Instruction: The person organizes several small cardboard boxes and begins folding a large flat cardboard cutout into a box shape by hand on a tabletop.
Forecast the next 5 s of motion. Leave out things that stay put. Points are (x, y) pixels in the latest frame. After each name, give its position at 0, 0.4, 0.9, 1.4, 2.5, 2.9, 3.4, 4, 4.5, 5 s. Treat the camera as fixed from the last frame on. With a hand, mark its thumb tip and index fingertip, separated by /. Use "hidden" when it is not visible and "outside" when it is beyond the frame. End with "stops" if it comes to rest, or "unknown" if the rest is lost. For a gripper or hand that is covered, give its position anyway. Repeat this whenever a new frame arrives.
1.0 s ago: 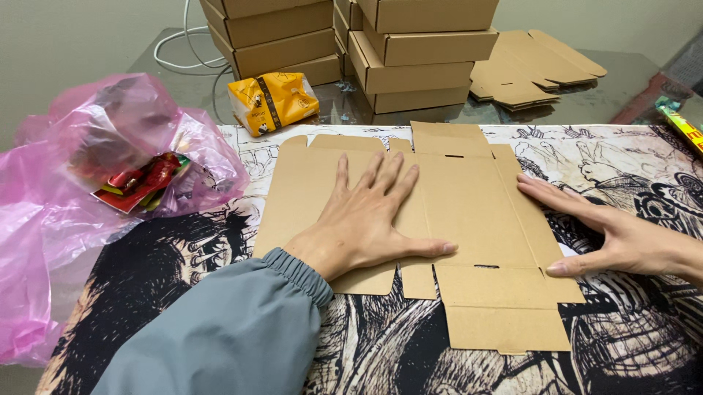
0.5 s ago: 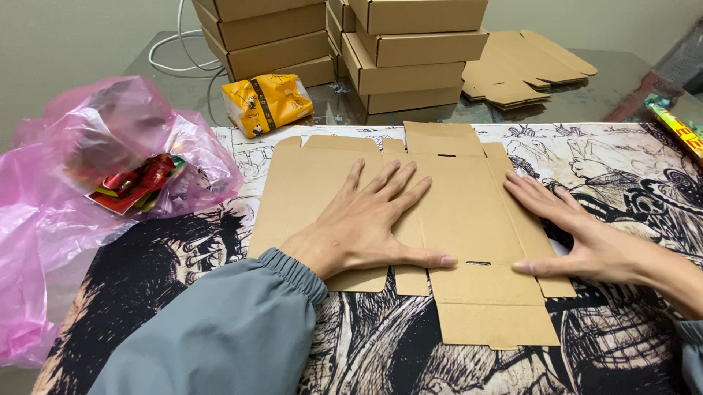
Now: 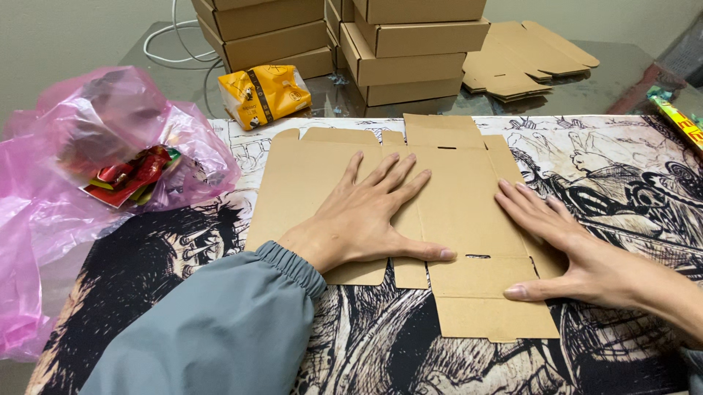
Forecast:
left hand: (450, 258)/(429, 170) (449, 257)/(429, 169) (447, 256)/(429, 170) (448, 257)/(429, 172) (448, 250)/(427, 172) (448, 250)/(427, 171) (463, 257)/(427, 187) (443, 205)/(432, 176) (432, 197)/(427, 163) (432, 199)/(428, 166)
right hand: (513, 297)/(495, 193) (459, 299)/(450, 194) (445, 300)/(432, 199) (518, 295)/(495, 203) (520, 254)/(493, 200) (530, 253)/(506, 195) (506, 252)/(487, 193) (511, 217)/(498, 180) (527, 238)/(505, 196) (494, 178)/(483, 149)

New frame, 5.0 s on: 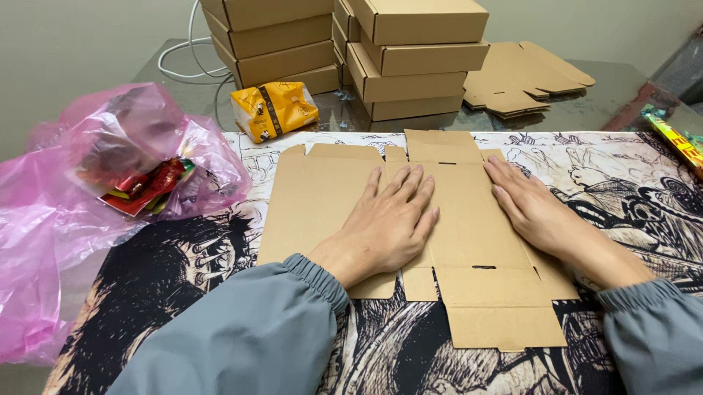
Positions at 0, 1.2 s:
right hand: (496, 192)/(485, 163) (468, 174)/(480, 156)

